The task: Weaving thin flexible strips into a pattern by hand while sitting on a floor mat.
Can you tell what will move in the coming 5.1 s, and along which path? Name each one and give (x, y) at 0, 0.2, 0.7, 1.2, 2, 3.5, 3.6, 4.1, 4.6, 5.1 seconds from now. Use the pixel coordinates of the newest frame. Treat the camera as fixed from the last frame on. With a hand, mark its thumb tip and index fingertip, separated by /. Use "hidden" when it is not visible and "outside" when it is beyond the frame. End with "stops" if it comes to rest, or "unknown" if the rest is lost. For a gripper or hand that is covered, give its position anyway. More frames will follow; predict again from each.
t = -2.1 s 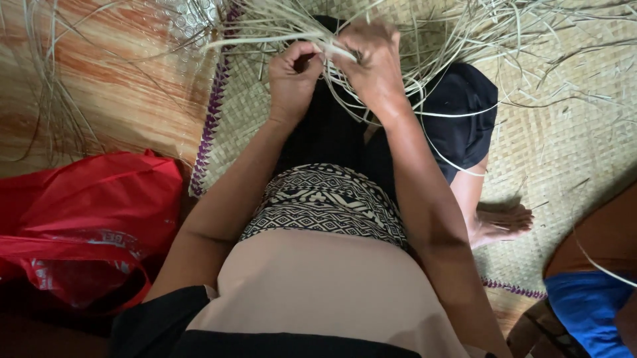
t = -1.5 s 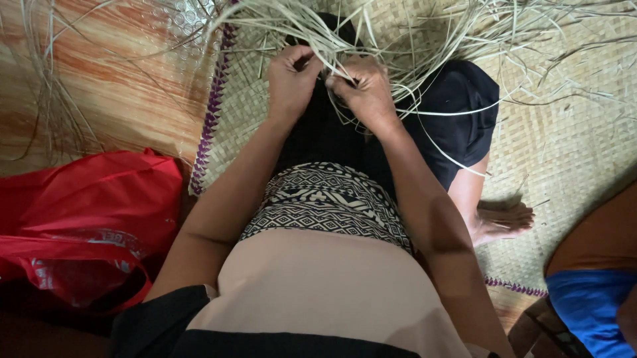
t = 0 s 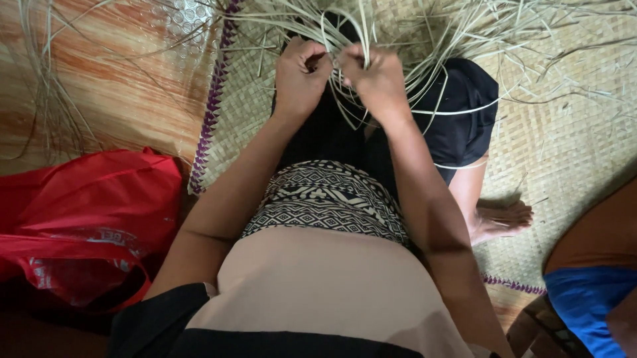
right hand: (344, 61)/(335, 59) (339, 49)/(333, 49) (345, 56)/(337, 51) (333, 50)/(330, 43) (339, 65)/(341, 62) (351, 70)/(343, 61) (343, 75)/(340, 69) (340, 82)/(339, 80) (330, 47)/(324, 48) (328, 48)/(320, 42)

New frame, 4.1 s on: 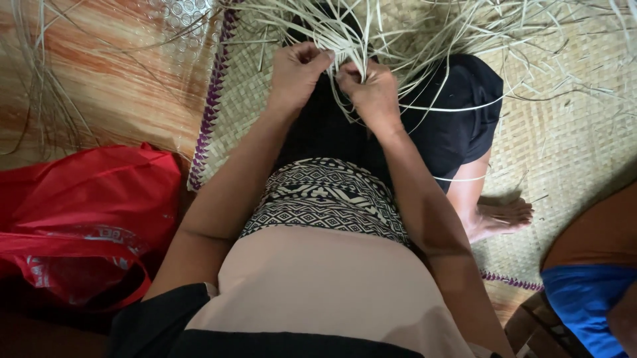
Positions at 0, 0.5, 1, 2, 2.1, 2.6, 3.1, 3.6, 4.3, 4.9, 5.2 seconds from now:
left hand: (327, 56)/(326, 67) (332, 57)/(332, 54) (329, 57)/(329, 47) (325, 54)/(327, 52) (327, 55)/(332, 43) (326, 50)/(329, 55) (324, 48)/(328, 51) (325, 47)/(328, 47) (332, 54)/(332, 54) (335, 53)/(330, 56) (340, 57)/(339, 47)
right hand: (343, 79)/(342, 77) (335, 43)/(328, 44) (332, 44)/(325, 37) (338, 77)/(334, 72) (338, 69)/(343, 71) (348, 68)/(346, 60) (340, 73)/(337, 73) (348, 72)/(341, 65) (346, 43)/(340, 43) (353, 45)/(342, 38) (339, 48)/(328, 36)

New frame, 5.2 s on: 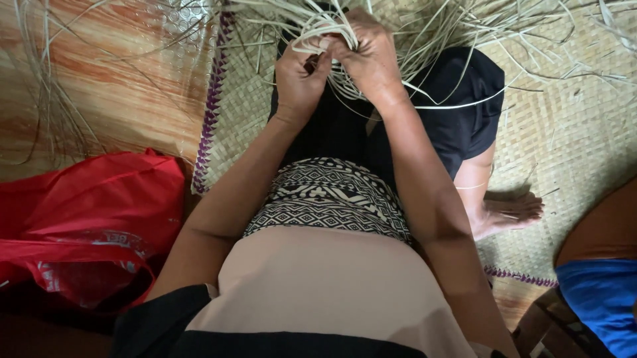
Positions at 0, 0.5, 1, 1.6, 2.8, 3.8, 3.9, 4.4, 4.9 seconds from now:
left hand: (332, 54)/(330, 45) (327, 58)/(329, 44) (325, 54)/(320, 53) (322, 55)/(325, 59) (316, 64)/(318, 58) (322, 51)/(327, 47) (325, 51)/(330, 51) (325, 56)/(334, 52) (326, 55)/(326, 52)
right hand: (330, 46)/(317, 34) (331, 40)/(328, 30) (339, 72)/(341, 73) (365, 59)/(374, 46) (366, 76)/(367, 62) (336, 81)/(332, 78) (339, 78)/(336, 81) (337, 39)/(328, 37) (342, 43)/(335, 41)

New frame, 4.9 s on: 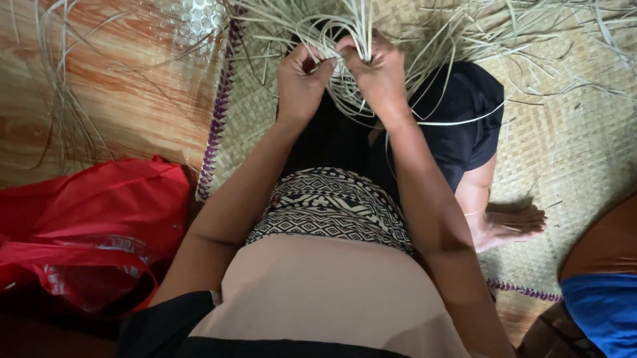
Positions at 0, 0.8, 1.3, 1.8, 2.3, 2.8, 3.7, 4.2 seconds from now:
right hand: (346, 53)/(339, 51) (349, 72)/(346, 80) (357, 69)/(359, 74) (350, 79)/(346, 75) (345, 82)/(343, 83) (348, 48)/(340, 49) (334, 49)/(331, 42) (335, 54)/(331, 44)

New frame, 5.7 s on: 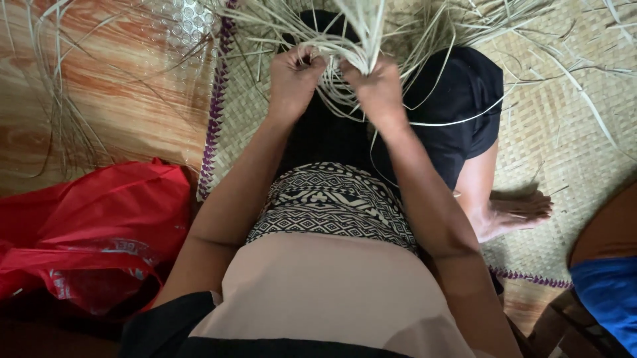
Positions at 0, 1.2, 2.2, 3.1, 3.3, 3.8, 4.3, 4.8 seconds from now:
left hand: (320, 63)/(328, 53) (323, 66)/(329, 58) (330, 69)/(330, 68) (330, 70)/(332, 60) (330, 71)/(332, 52) (333, 74)/(336, 60) (326, 65)/(323, 67) (332, 72)/(335, 63)
right hand: (345, 68)/(340, 59) (337, 83)/(335, 81) (347, 60)/(340, 54) (347, 60)/(341, 54) (339, 65)/(329, 50) (333, 71)/(328, 55) (343, 86)/(349, 82) (333, 95)/(333, 95)

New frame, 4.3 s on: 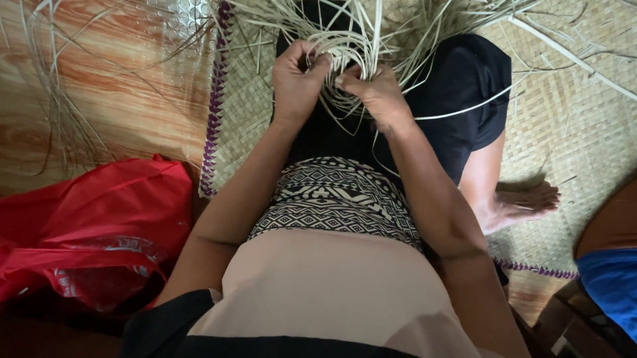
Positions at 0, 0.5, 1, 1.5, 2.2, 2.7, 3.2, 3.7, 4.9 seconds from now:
left hand: (325, 61)/(322, 63) (332, 67)/(335, 58) (318, 56)/(329, 45) (320, 56)/(328, 49) (327, 59)/(331, 57) (328, 63)/(329, 54) (334, 63)/(337, 49) (329, 56)/(323, 59) (324, 56)/(328, 50)
right hand: (343, 82)/(349, 78) (333, 91)/(333, 91) (341, 75)/(333, 70) (338, 79)/(334, 79) (339, 77)/(336, 75) (341, 80)/(344, 76) (334, 55)/(330, 56) (346, 47)/(337, 41) (340, 77)/(338, 78)

